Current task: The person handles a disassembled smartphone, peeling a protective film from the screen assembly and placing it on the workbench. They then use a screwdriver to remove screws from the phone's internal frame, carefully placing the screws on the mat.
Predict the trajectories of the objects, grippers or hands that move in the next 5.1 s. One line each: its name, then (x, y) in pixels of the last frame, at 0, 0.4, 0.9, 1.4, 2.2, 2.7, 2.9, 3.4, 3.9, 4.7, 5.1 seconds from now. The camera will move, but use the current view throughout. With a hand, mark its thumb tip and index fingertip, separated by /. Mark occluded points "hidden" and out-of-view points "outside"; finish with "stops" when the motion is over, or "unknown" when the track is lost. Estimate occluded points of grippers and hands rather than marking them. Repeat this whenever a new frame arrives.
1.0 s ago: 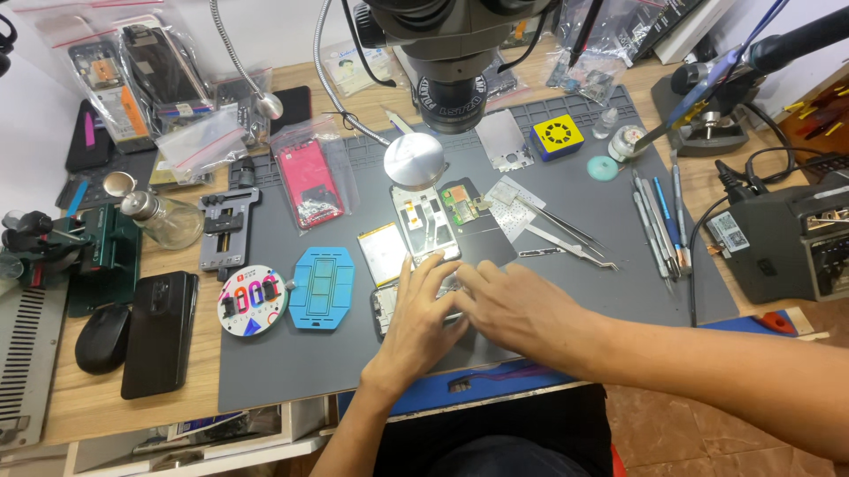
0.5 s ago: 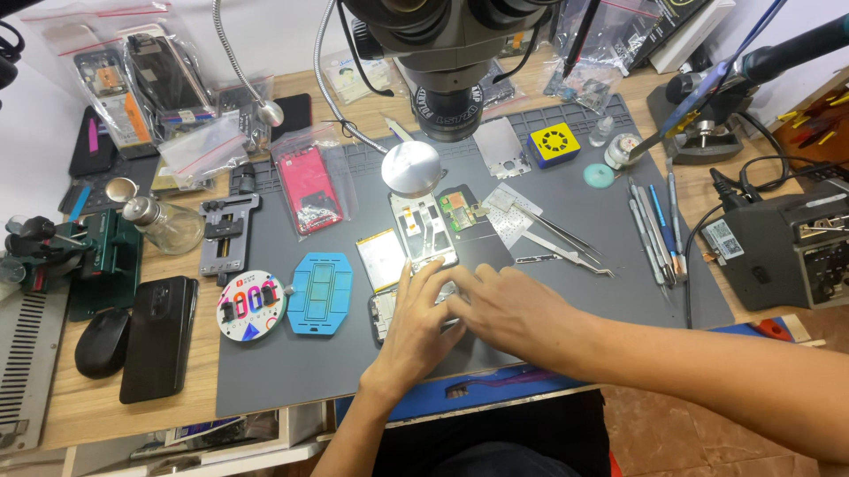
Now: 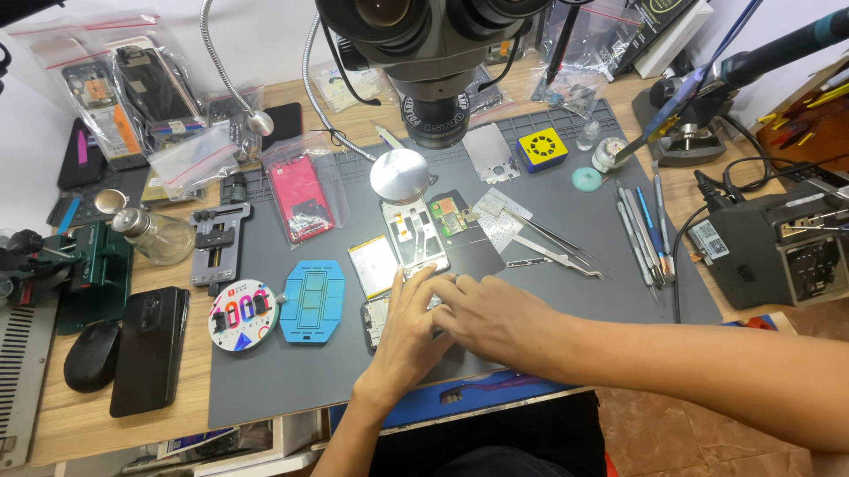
disassembled smartphone frame: (407, 315) (408, 317) (409, 316) (409, 317) (408, 319) (417, 314) (415, 314) (419, 311) (419, 308) (419, 309) (428, 301)
gray precision screwdriver: hidden hidden hidden hidden hidden (535, 284) (526, 295) (599, 227) stops
thin metal pry tool: (528, 261) (528, 261) (528, 261) (528, 261) (528, 261) (528, 261) (528, 261) (528, 261) (527, 263) (538, 240) (514, 269)
left hand: (462, 330)/(457, 316) (459, 329)/(454, 316) (458, 330)/(455, 316) (458, 332)/(454, 315) (464, 328)/(460, 318) (467, 324)/(461, 303) (478, 309)/(473, 294) (413, 243)/(412, 242) (458, 326)/(453, 279) (461, 328)/(454, 267) (471, 318)/(456, 262)
right hand: (460, 322)/(459, 313) (476, 310)/(477, 306) (477, 305)/(479, 301) (476, 301)/(479, 301) (480, 314)/(483, 303) (538, 286)/(532, 279) (524, 296)/(515, 288) (601, 232)/(604, 223) (535, 253)/(539, 263) (553, 259)/(544, 253) (502, 269)/(508, 267)

